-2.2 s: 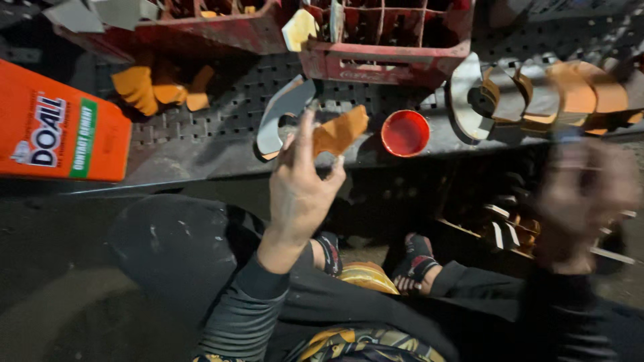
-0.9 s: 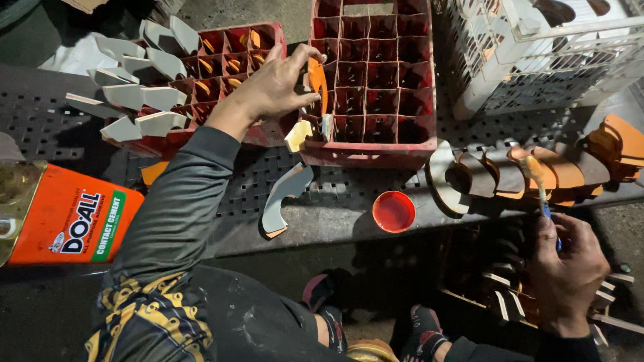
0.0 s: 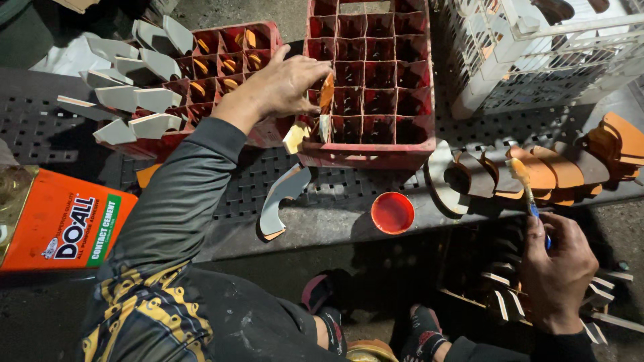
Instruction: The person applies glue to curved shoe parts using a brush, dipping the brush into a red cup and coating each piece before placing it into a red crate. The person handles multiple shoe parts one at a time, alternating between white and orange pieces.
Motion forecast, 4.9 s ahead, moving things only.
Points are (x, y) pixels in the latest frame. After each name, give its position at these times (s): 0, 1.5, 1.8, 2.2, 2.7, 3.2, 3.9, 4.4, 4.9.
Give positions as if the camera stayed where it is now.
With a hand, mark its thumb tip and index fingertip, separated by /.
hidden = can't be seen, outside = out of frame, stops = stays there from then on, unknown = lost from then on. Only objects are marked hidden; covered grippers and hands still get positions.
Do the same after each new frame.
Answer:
curved orange shoe piece: (327, 93) hidden hidden hidden (322, 106) stops
blue and white glue toothbrush: (531, 202) (513, 201) (512, 197) (512, 196) (542, 192) (526, 196) (479, 209) stops
stack of curved white shoe pieces: (277, 197) (277, 197) (277, 197) (277, 197) (277, 197) (277, 197) (275, 186) (279, 189) (265, 186)
left hand: (316, 113)/(330, 69) (326, 79)/(326, 63) (334, 87)/(321, 78) (337, 91)/(323, 77) (224, 72)/(200, 34) (270, 206)/(247, 203) (273, 202)/(262, 203) (281, 204)/(265, 200) (259, 197)/(242, 187)
right hand: (534, 216)/(541, 216) (517, 212)/(524, 216) (516, 211)/(524, 213) (516, 208)/(523, 212) (545, 213)/(543, 213) (520, 214)/(512, 214) (494, 224)/(494, 224) (492, 225)/(492, 227) (498, 224)/(493, 228)

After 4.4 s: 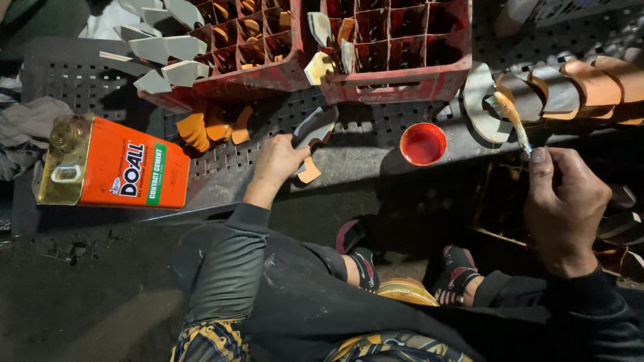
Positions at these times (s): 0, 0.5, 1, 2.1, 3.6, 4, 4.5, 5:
blue and white glue toothbrush: (523, 139) (528, 136) (493, 154) (422, 191) (433, 195) (428, 191) (455, 180) (488, 163)
stack of curved white shoe pieces: (307, 132) (293, 130) (305, 132) (386, 171) (386, 173) (387, 177) (400, 192) (419, 175)
left hand: (310, 147)/(295, 144) (289, 141)/(272, 132) (302, 144)/(288, 128) (375, 182)/(386, 172) (375, 192)/(384, 171) (392, 205)/(389, 163) (385, 215)/(388, 171) (365, 190)/(343, 140)
right hand: (539, 149)/(540, 152) (548, 148)/(541, 155) (486, 168)/(504, 168) (410, 215)/(414, 205) (417, 226)/(424, 198) (418, 216)/(415, 201) (447, 196)/(450, 211) (479, 191)/(486, 214)

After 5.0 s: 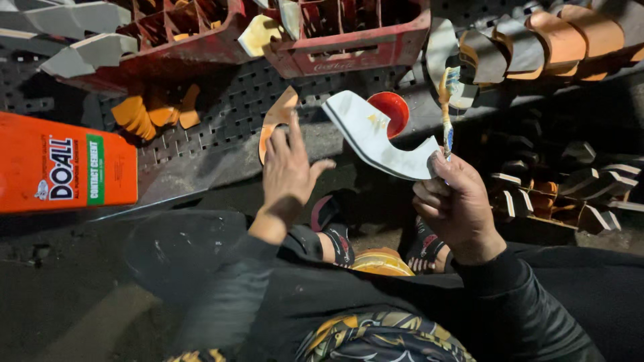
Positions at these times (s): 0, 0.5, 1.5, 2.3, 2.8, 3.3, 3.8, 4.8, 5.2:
blue and white glue toothbrush: (447, 123) (422, 142) (389, 165) (455, 130) (444, 114) (440, 102) (403, 110) (435, 96) (444, 97)
stack of curved white shoe pieces: (374, 144) (346, 157) (323, 194) (272, 166) (275, 159) (283, 154) (297, 155) (293, 153) (292, 148)
left hand: (327, 163)/(296, 112) (286, 162)/(277, 165) (309, 212)/(322, 156) (273, 184)/(262, 146) (281, 180)/(265, 138) (296, 174)/(277, 134) (311, 176)/(293, 141) (307, 172)/(289, 138) (301, 168)/(285, 131)
right hand: (439, 154)/(447, 177) (402, 176)/(401, 168) (383, 200)/(379, 204) (434, 150)/(426, 142) (427, 128)/(418, 126) (458, 124)/(467, 108) (423, 125)/(418, 108) (459, 109)/(470, 105) (448, 121)/(468, 92)

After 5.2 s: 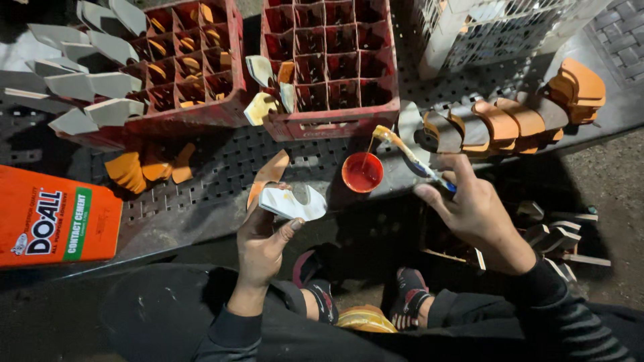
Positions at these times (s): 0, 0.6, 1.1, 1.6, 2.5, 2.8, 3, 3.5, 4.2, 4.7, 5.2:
blue and white glue toothbrush: (421, 166) (435, 172) (470, 156) (480, 148) (444, 175) (441, 158) (441, 168) (446, 164) (428, 179) (439, 169) (433, 181)
stack of curved white shoe pieces: (292, 204) (238, 245) (225, 224) (265, 152) (304, 149) (308, 151) (314, 152) (300, 163) (308, 182) (316, 182) (345, 187)
left hand: (299, 223)/(286, 189) (263, 265)/(228, 233) (262, 252)/(211, 192) (280, 170)/(247, 127) (304, 165)/(288, 133) (312, 172)/(284, 130) (317, 174)/(287, 133) (308, 181)/(278, 147) (316, 200)/(288, 164) (322, 202)/(295, 166) (347, 207)/(321, 169)
right hand: (425, 185)/(440, 163) (443, 192)/(459, 170) (503, 164)/(507, 177) (506, 168)/(508, 172) (459, 198)/(474, 167) (470, 177)/(461, 175) (462, 193)/(460, 172) (463, 184)/(461, 164) (442, 199)/(452, 186) (456, 192)/(448, 183) (433, 200)/(434, 193)

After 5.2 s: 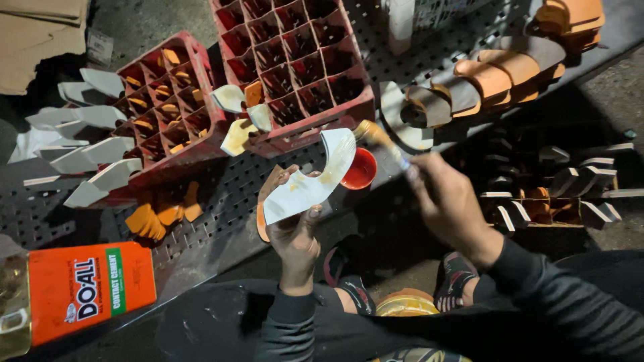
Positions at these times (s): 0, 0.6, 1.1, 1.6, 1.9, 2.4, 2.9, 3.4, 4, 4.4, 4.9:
blue and white glue toothbrush: (401, 161) (409, 166) (412, 150) (416, 148) (379, 198) (384, 184) (385, 182) (407, 152) (394, 166) (394, 163) (362, 205)
stack of curved white shoe pieces: (315, 187) (324, 186) (329, 192) (334, 195) (318, 188) (319, 187) (309, 185) (312, 189) (309, 183) (299, 192) (329, 202)
left hand: (321, 206)/(288, 176) (326, 209)/(293, 176) (330, 215)/(300, 178) (331, 220)/(305, 182) (320, 209)/(293, 176) (318, 206)/(295, 172) (311, 203)/(288, 171) (309, 205)/(288, 173) (305, 200)/(287, 167) (289, 200)/(290, 172) (302, 201)/(311, 171)
right hand: (405, 180)/(403, 172) (416, 181)/(413, 170) (421, 163)/(421, 156) (426, 162)/(428, 153) (393, 210)/(387, 199) (395, 199)/(394, 190) (397, 194)/(393, 184) (411, 160)/(414, 156) (401, 181)/(400, 174) (407, 170)/(406, 163) (381, 206)/(373, 195)

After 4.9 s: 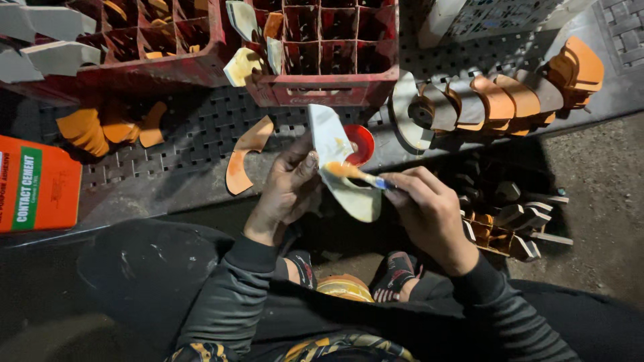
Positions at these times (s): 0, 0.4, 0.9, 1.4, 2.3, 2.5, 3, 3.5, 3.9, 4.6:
blue and white glue toothbrush: (373, 180) (385, 171) (423, 130) (381, 144) (391, 141) (398, 139) (413, 141) (451, 94) (596, 2) hidden
stack of curved white shoe pieces: (337, 169) (343, 181) (337, 189) (313, 165) (316, 166) (318, 166) (318, 166) (321, 164) stops
left hand: (311, 159)/(324, 130) (324, 162)/(344, 158) (318, 173)/(338, 166) (303, 163)/(310, 154) (308, 160)/(316, 149) (308, 160)/(318, 148) (310, 160)/(321, 149) (312, 154)/(323, 144) (313, 153)/(325, 146) (313, 154)/(327, 149)
right hand: (393, 186)/(389, 172) (404, 174)/(403, 166) (433, 144)/(432, 133) (396, 160)/(397, 148) (405, 157)/(399, 139) (413, 157)/(412, 119) (418, 159)/(433, 147) (465, 120)/(473, 96) (562, 85)/(571, 82) (527, 109)/(545, 104)

